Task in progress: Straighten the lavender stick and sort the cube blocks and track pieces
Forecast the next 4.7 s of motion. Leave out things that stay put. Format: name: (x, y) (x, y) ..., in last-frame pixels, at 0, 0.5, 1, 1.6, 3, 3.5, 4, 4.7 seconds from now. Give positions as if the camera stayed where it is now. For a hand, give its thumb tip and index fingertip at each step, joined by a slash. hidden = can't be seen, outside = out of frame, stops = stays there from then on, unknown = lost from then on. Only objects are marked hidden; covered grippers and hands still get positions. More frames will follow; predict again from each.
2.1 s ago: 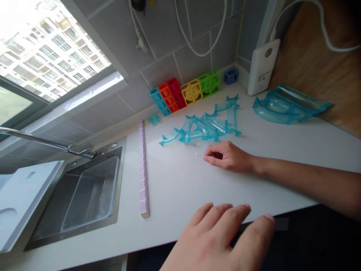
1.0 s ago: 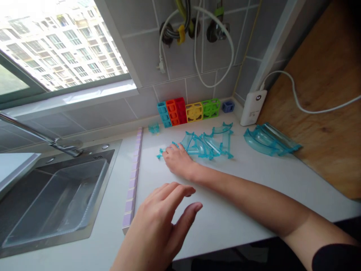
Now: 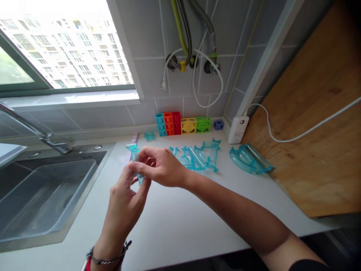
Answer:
curved clear teal track piece: (135, 160) (145, 172) (152, 172) (154, 172) (162, 189) (161, 184) (158, 190) (158, 190)
curved clear teal track piece: (202, 157) (202, 157) (202, 147) (195, 134) (181, 182) (170, 171) (160, 185) (160, 186)
left hand: (150, 172)/(146, 161) (146, 170)/(153, 165) (152, 168)/(160, 166) (153, 166)/(160, 169) (159, 191)/(165, 181) (158, 174)/(165, 177) (158, 169)/(166, 177) (156, 170)/(165, 179)
right hand: (126, 168)/(135, 168) (197, 144)/(196, 143) (208, 138)/(207, 138) (198, 123)/(198, 127) (166, 163)/(166, 169) (166, 169)/(160, 163) (164, 179)/(170, 173) (162, 182)/(168, 177)

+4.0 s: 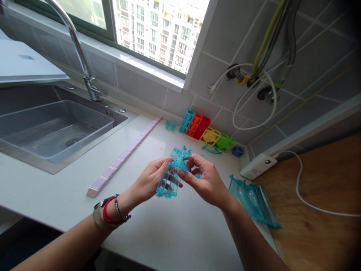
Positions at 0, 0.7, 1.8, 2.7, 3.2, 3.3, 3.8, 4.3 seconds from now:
curved clear teal track piece: (168, 179) (169, 179) (174, 168) (174, 166) (174, 166) (172, 164) (173, 163) (179, 178)
curved clear teal track piece: (172, 176) (171, 177) (175, 167) (175, 165) (175, 165) (173, 164) (174, 162) (181, 178)
curved clear teal track piece: (212, 150) (212, 150) (212, 150) (212, 155) (214, 149) (211, 147) (195, 153) (210, 163)
left hand: (178, 160)/(178, 171) (177, 160)/(176, 172) (185, 174)/(181, 166) (182, 167)/(180, 165) (181, 165)/(180, 164) (179, 162)/(179, 161) (172, 154)/(180, 156) (184, 187)/(184, 176)
right hand: (179, 173)/(185, 170) (177, 175)/(180, 173) (188, 178)/(185, 156) (211, 157)/(212, 155) (213, 151)/(216, 152) (214, 149)/(215, 151) (202, 161)/(201, 161) (204, 164)/(199, 151)

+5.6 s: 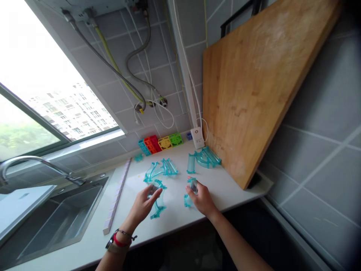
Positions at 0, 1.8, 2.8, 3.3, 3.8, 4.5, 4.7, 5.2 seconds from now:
curved clear teal track piece: (157, 197) (192, 160) stops
curved clear teal track piece: (159, 200) (193, 161) stops
curved clear teal track piece: (191, 193) (207, 186) (208, 187) (208, 189) (207, 190) (205, 191) (199, 201) (193, 218)
curved clear teal track piece: (165, 167) (165, 167) (165, 167) (166, 168) (156, 172) (149, 196) (154, 202) (157, 202)
straight clear teal track piece: hidden hidden (173, 167) (173, 167) (164, 171) (161, 194) (167, 204) (175, 197)
left hand: (162, 189)/(159, 194) (189, 160)/(186, 158) (165, 157)/(163, 160) (168, 169)/(162, 173) (157, 174)/(152, 181) (146, 204)/(149, 205) (151, 210)/(150, 216) (152, 209)/(154, 212)
right hand: (188, 187)/(188, 179) (206, 176)/(204, 174) (212, 173)/(204, 174) (215, 172)/(204, 177) (212, 172)/(202, 178) (208, 174)/(201, 180) (197, 183)/(190, 186) (183, 199)/(176, 204)

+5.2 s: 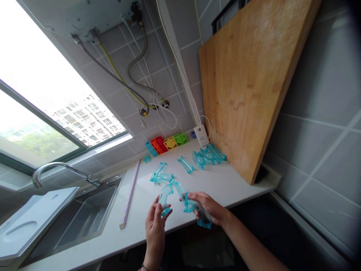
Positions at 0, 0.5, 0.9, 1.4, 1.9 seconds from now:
curved clear teal track piece: (197, 212) (202, 211) (204, 196) (199, 192) (199, 195)
curved clear teal track piece: (165, 199) (155, 196) (177, 198) (191, 195) (194, 197)
straight clear teal track piece: (180, 193) (185, 195) (188, 193) stops
left hand: (160, 205)/(163, 207) (151, 206)/(153, 206) (175, 208)/(175, 214) (196, 210)/(193, 213) (196, 211)/(191, 212)
right hand: (189, 195)/(183, 200) (186, 200)/(183, 197) (203, 181)/(194, 181) (201, 182)/(196, 179) (200, 183)/(198, 181)

